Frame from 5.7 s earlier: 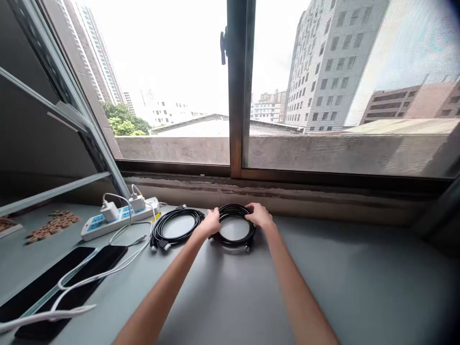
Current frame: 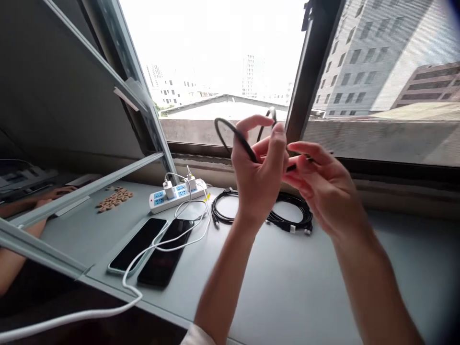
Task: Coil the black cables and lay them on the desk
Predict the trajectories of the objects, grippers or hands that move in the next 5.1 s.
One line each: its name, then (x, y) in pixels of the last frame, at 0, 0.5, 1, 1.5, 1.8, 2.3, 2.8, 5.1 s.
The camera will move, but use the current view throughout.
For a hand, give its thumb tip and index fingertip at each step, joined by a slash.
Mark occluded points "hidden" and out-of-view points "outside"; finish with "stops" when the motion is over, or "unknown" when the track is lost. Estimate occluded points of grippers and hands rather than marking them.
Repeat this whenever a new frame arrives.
black cable: (255, 144) (265, 150) (286, 162) (313, 164) (317, 153) (342, 166) (351, 178) (345, 145)
left hand: (282, 125)/(275, 130) (217, 125)/(219, 130) (163, 119)/(184, 125) (168, 112)/(194, 173) (274, 129)/(258, 196) (375, 205)/(332, 225) (295, 171)/(286, 127) (304, 150)/(314, 166)

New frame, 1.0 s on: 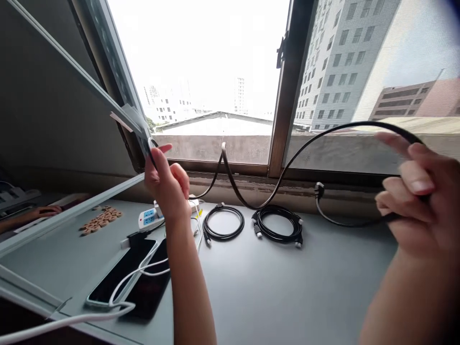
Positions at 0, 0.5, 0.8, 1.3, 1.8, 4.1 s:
black cable: (266, 182) (282, 188) (287, 177) (312, 186) (321, 196) (319, 164)
left hand: (156, 147)/(175, 151) (159, 145)/(183, 196) (246, 161)/(240, 216) (342, 220)/(308, 241) (277, 189)/(266, 151) (286, 168)/(296, 182)
right hand: (406, 149)/(369, 132) (392, 170)/(387, 151) (316, 172)/(286, 160) (324, 168)/(305, 159) (302, 203)/(290, 202) unknown

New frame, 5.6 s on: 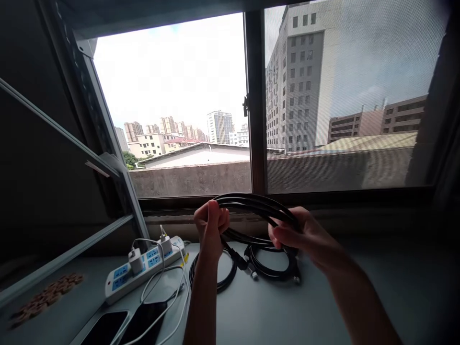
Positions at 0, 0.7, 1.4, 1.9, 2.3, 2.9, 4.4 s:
black cable: hidden hidden (274, 238) (279, 251) (282, 252) (284, 253) (281, 259)
left hand: (213, 201)/(212, 225) (245, 194)/(230, 221) (259, 231)/(255, 229) (253, 248)/(253, 235) (255, 247)/(256, 237) (256, 246)/(256, 237) (284, 255)/(267, 237)
right hand: (267, 230)/(284, 243) (269, 207)/(259, 184) (286, 218)/(279, 206) (280, 237)/(282, 234) (283, 240)/(284, 239) (285, 241)/(285, 242) (283, 245)/(287, 242)

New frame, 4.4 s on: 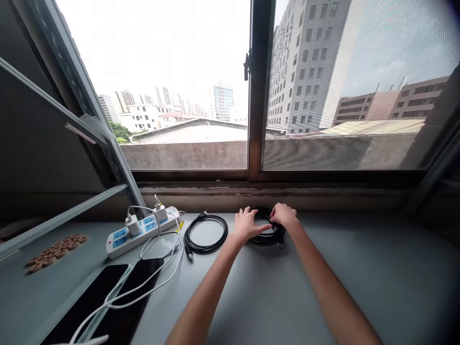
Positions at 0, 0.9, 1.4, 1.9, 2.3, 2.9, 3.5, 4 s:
black cable: (206, 234) (206, 234) (205, 233) (203, 232) (201, 201) (214, 212) (249, 239) (242, 240)
left hand: (269, 224)/(256, 210) (271, 231)/(252, 213) (228, 217)/(221, 217) (230, 222)/(223, 211) (198, 182)/(190, 176) (242, 177)/(226, 150) (267, 203)/(260, 161) (263, 205)/(251, 156)
right hand: (270, 216)/(274, 214) (275, 223)/(281, 225) (282, 184)/(290, 195) (298, 184)/(310, 202) (256, 203)/(269, 221) (235, 219)/(233, 212) (246, 258)/(241, 241) (261, 204)/(249, 233)

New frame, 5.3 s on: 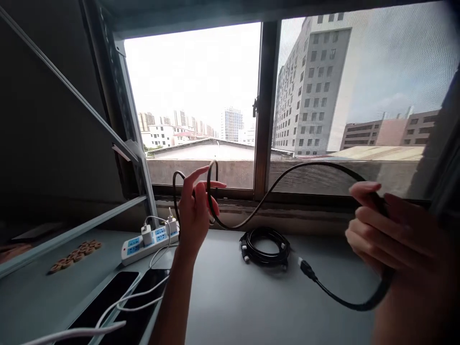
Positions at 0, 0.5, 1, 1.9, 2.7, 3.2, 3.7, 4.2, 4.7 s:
black cable: (273, 196) (273, 220) (272, 227) (275, 223) (262, 228) (260, 232) (238, 234) (243, 225) (267, 218)
left hand: (204, 185)/(210, 171) (202, 203)/(231, 213) (220, 245)/(241, 272) (300, 270)/(303, 258) (248, 204)/(249, 200) (241, 194)/(236, 208) (226, 194)/(218, 214) (226, 190)/(221, 215) (246, 200)/(239, 216)
right hand: (370, 199)/(367, 199) (310, 208)/(291, 202) (295, 202)/(284, 187) (279, 198)/(275, 190) (258, 228)/(260, 226) (267, 212)/(261, 216) (254, 201)/(248, 204) (250, 212)/(247, 213) (274, 200)/(272, 200)

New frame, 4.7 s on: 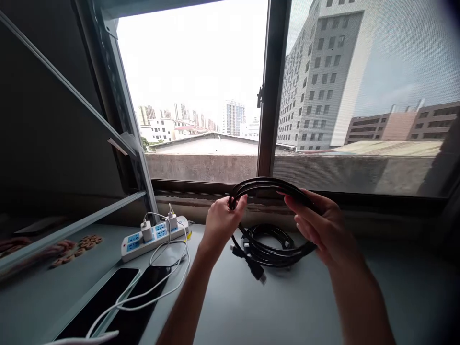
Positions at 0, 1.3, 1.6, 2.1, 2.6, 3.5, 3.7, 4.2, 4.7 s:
black cable: (273, 218) (268, 183) (276, 193) (276, 204) (274, 209) (268, 212) (265, 211) (261, 208) (263, 212)
left hand: (249, 198)/(242, 215) (241, 183)/(248, 194) (247, 187)/(251, 197) (229, 181)/(249, 204) (235, 185)/(248, 191) (242, 182)/(254, 192) (243, 185)/(245, 203) (239, 187)/(226, 210) (248, 186)/(243, 208)
right hand: (284, 200)/(280, 198) (289, 183)/(298, 168) (290, 186)/(311, 162) (296, 181)/(299, 173) (292, 184)/(290, 179) (284, 188)/(283, 192) (282, 191)/(279, 198) (275, 197)/(269, 180) (275, 194)/(272, 188)

